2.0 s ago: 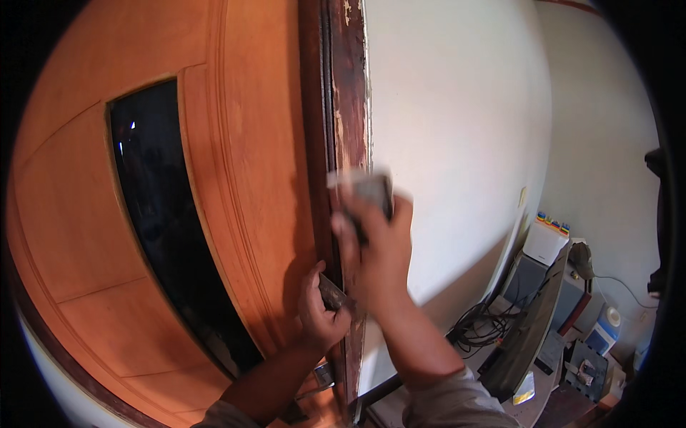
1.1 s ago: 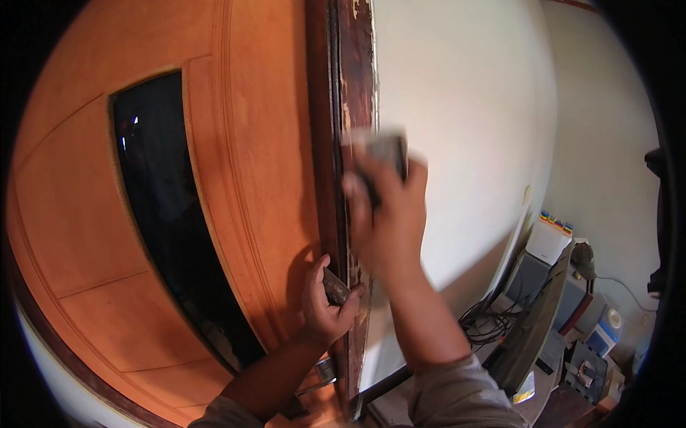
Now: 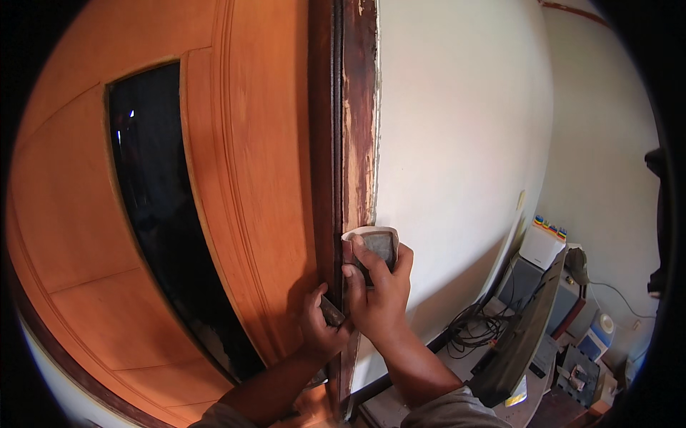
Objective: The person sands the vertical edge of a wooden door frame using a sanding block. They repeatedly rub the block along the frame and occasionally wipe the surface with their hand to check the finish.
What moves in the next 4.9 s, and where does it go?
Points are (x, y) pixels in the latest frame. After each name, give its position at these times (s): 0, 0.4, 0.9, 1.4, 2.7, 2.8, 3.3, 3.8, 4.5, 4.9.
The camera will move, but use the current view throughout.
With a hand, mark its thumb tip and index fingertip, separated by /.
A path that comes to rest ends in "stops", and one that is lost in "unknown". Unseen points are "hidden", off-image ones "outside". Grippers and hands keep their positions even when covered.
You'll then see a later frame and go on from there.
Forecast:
sanding block with sandpaper: (371, 250) (360, 213) (358, 180) (404, 256) (399, 259) stops
metal scraper with blue handle: (331, 311) (331, 314) (332, 315) (299, 292) (301, 169) (304, 171) (309, 195) (310, 213) (307, 212) (302, 143)
left hand: (358, 314)/(323, 287) (358, 317)/(325, 286) (357, 318)/(326, 286) (326, 289)/(295, 259) (338, 157)/(305, 127) (339, 164)/(309, 132) (339, 191)/(309, 156) (340, 211)/(312, 174) (339, 206)/(308, 171) (351, 139)/(306, 113)
right hand: (340, 252)/(348, 223) (336, 232)/(341, 202) (337, 209)/(342, 174) (376, 263)/(396, 246) (370, 267)/(390, 249) stops

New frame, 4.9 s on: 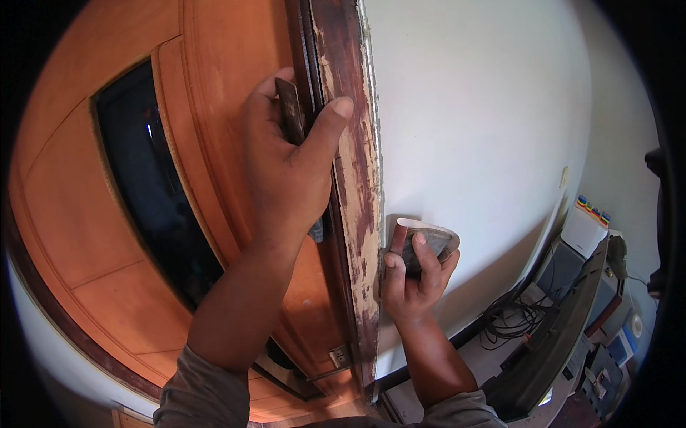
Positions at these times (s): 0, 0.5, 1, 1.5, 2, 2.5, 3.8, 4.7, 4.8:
sanding block with sandpaper: (424, 244) (426, 244) (425, 245) (424, 245) (421, 249) (425, 256) (366, 101) (360, 26) (365, 132)
metal scraper with blue handle: (292, 113) (312, 218) (276, 123) (294, 180) (301, 189) (326, 255) (350, 305) (354, 304) (355, 302)
left hand: (347, 101)/(298, 80) (357, 211)/(315, 167) (328, 116)/(282, 96) (348, 183)/(305, 137) (340, 183)/(302, 145) (360, 260)/(321, 217) (381, 313)/(342, 276) (386, 313)/(345, 275) (387, 310)/(345, 274)
right hand: (390, 252)/(412, 235) (390, 252)/(413, 235) (390, 252)/(413, 234) (390, 253)/(413, 235) (386, 258)/(408, 238) (381, 262)/(432, 243) (362, 154)/(377, 99) (362, 90)/(367, 37) (358, 157)/(361, 99)

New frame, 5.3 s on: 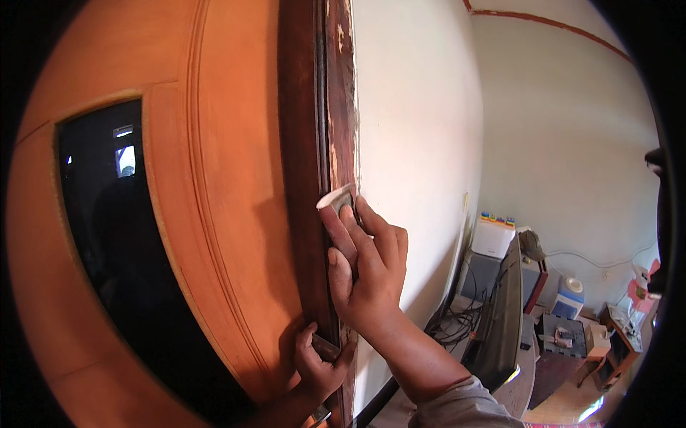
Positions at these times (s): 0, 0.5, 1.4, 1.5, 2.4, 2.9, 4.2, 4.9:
sanding block with sandpaper: (340, 216) (338, 250) (329, 254) (315, 145) (328, 217) (327, 188) (345, 276) (326, 131)
metal scraper with blue handle: (326, 348) (319, 350) (313, 352) (313, 353) (322, 352) stops
left hand: (353, 344)/(310, 326) (347, 343)/(306, 328) (337, 347)/(304, 328) (335, 346)/(298, 330) (346, 348)/(310, 333) stops
right hand: (337, 227)/(342, 179) (335, 255)/(337, 216) (325, 264)/(340, 227) (312, 199)/(325, 160) (332, 243)/(344, 203) (329, 227)/(344, 183) (342, 285)/(353, 251) (326, 190)/(350, 138)

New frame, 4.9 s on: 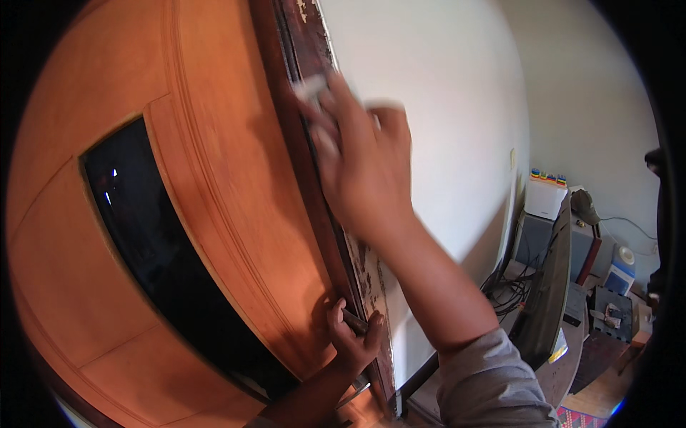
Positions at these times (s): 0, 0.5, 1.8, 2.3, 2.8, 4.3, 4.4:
sanding block with sandpaper: (317, 100) (331, 170) (301, 31) (296, 59) (317, 112) (325, 168) (332, 194)
right hand: (332, 156)/(342, 101) (337, 208)/(350, 159) (315, 74)/(325, 33) (316, 109)/(322, 60) (323, 151)/(335, 99) (328, 188)/(338, 137) (337, 220)/(345, 173)

